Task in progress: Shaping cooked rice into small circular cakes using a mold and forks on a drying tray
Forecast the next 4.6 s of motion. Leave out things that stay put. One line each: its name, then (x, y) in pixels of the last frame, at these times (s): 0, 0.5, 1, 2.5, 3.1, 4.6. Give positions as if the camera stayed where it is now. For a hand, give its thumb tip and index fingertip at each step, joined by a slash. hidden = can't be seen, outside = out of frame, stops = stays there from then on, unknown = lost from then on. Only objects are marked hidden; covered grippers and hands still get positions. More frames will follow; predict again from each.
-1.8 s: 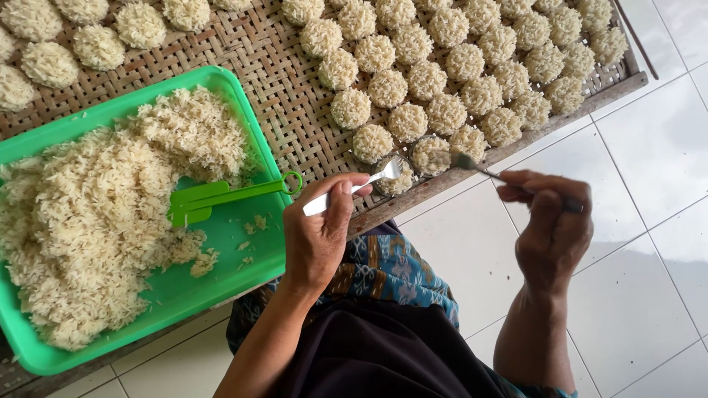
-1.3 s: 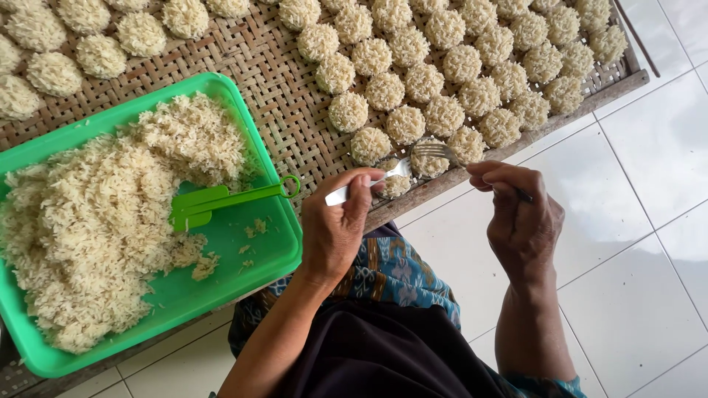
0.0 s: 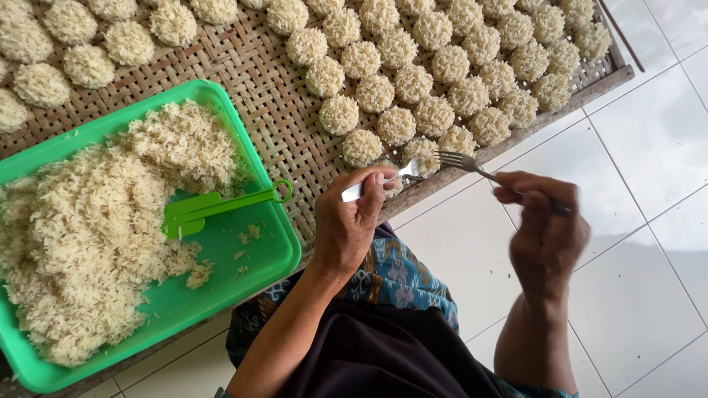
short shiny metal fork: (383, 180) (396, 180) (384, 175) (365, 202) (308, 224) (211, 264)
long metal fork: (498, 180) (481, 174) (494, 182) (381, 235) (284, 254) (195, 311)
left hand: (375, 175)/(395, 171) (388, 173)/(407, 172) (375, 172)/(390, 166) (383, 236)/(388, 205) (307, 235)/(309, 215) (211, 277)/(205, 270)
right hand: (533, 185)/(515, 188) (502, 180)/(492, 181) (521, 191)/(518, 186) (395, 274)/(378, 259) (502, 170)/(504, 154) (443, 128)/(449, 121)

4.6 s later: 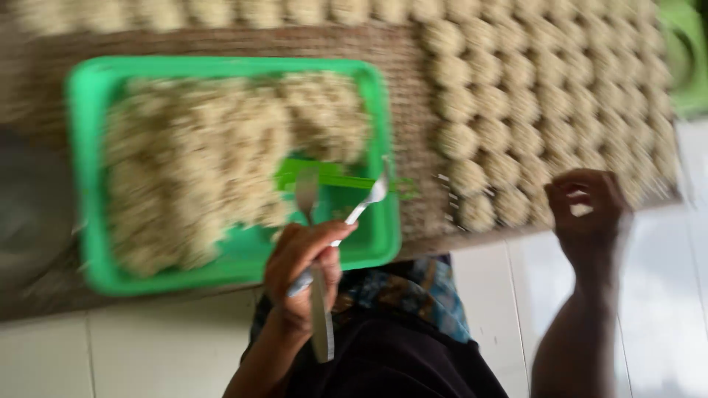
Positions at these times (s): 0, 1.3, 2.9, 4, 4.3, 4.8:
short shiny metal fork: (345, 226) outside hidden (260, 169) (261, 163) (263, 163)
long metal fork: (314, 265) outside hidden (253, 178) stops
metal ring mold: (515, 203) (515, 203) (515, 203) (511, 170) stops
left hand: (338, 238)/(340, 230) outside (62, 285)/(63, 272) (216, 206)/(239, 179) (217, 199)/(239, 174) (220, 196)/(241, 173)
right hand: (549, 187)/(562, 184) outside (171, 141)/(83, 127) (490, 199)/(518, 156) stops

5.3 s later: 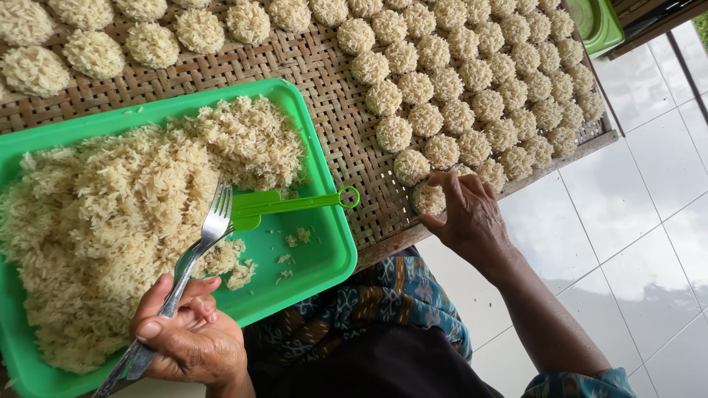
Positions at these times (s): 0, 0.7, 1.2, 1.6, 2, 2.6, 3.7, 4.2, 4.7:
short shiny metal fork: (186, 265) (269, 256) stops
long metal fork: (177, 287) (259, 289) stops
left hand: (145, 323)/(165, 285) (251, 300)/(267, 268) (250, 298)/(267, 267) (249, 298)/(267, 267) (249, 301)/(266, 268) (251, 299)/(268, 266) stops

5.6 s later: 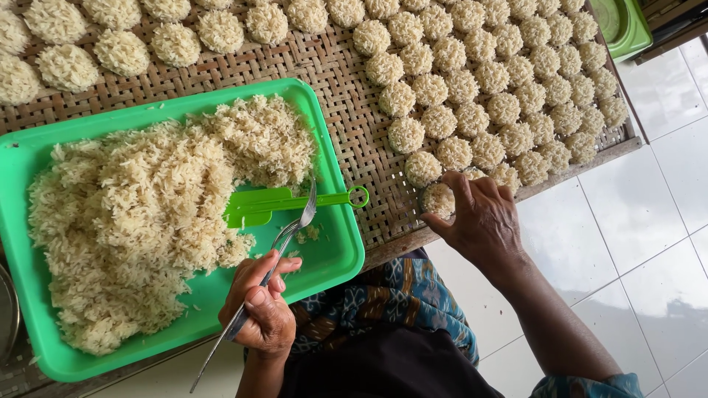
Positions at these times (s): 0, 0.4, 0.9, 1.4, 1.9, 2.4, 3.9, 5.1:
short shiny metal fork: (274, 245) (270, 243) (257, 257) (245, 252) (246, 245) (255, 248) (275, 254) (276, 254)
long metal fork: (263, 279) (257, 280) (249, 280) (242, 268) (246, 259) (249, 264) (265, 285) (266, 285)
metal ring mold: (438, 201) (444, 198) (363, 60) (350, 50) (345, 46) (334, 36) stops
left hand: (260, 283)/(276, 255) (253, 288)/(270, 256) (245, 294)/(266, 260) (235, 286)/(259, 258) (234, 281)/(259, 256) (238, 289)/(259, 261) (260, 285)/(276, 256) (263, 288)/(279, 258)
right hand: (424, 221)/(445, 177) (435, 213)/(442, 178) (348, 80)/(341, 33) (329, 69)/(321, 13) (329, 61)/(306, 1) (395, 26)/(395, 27) (452, 200)/(470, 164) (454, 201)/(479, 161)

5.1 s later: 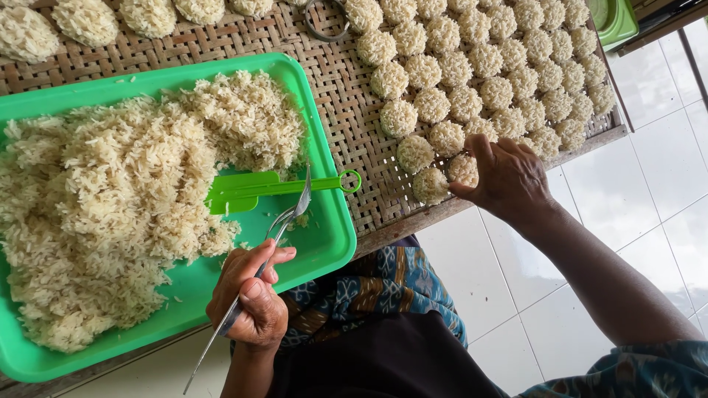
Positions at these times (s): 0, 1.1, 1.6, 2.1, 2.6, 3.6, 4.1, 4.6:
short shiny metal fork: (268, 240) (269, 237) (268, 234) (264, 238) (242, 243) (243, 234) stops
long metal fork: (257, 274) (258, 272) (258, 270) (251, 274) (242, 256) (244, 241) (247, 241) (243, 246)
metal ring mold: (465, 171) (466, 171) (472, 169) (474, 151) (294, 22) (321, 8) (327, 13) (323, 14)
left hand: (254, 277)/(270, 245) (255, 274)/(272, 244) (254, 273)/(271, 243) (252, 281)/(275, 247) (237, 283)/(259, 257) (239, 275)/(258, 249) stops
right hand: (449, 190)/(475, 149) (452, 193)/(471, 147) (460, 192)/(473, 150) (469, 172)/(469, 130) (285, 46)/outside (346, 3)/(341, 2) (343, 18)/(338, 10) (341, 12)/(343, 14)

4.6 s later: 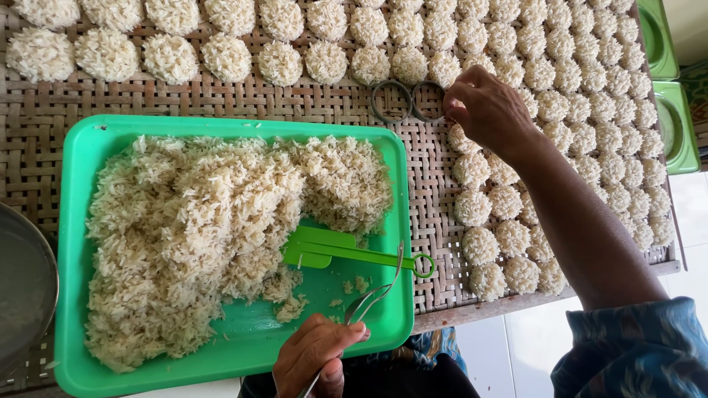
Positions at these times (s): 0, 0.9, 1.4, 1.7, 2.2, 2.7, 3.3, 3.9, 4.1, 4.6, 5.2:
short shiny metal fork: (350, 317) (329, 327) (171, 338) (235, 312) (261, 315) outside outside outside outside outside outside
long metal fork: (347, 327) (315, 352) (157, 352) (243, 292) (259, 306) outside outside outside outside outside outside
metal ring mold: (429, 102) (406, 92) stops
left hand: (343, 360)/(358, 333) (320, 365)/(343, 330) (129, 393)/(156, 331) (170, 339)/(204, 294) (185, 356)/(234, 294) outside outside outside outside outside outside
right hand: (450, 107)/(452, 108) (483, 92)/(476, 84) (343, 265)/(332, 264) (289, 362)/(261, 333) outside/(285, 391) (311, 311)/(286, 315) outside outside outside outside outside

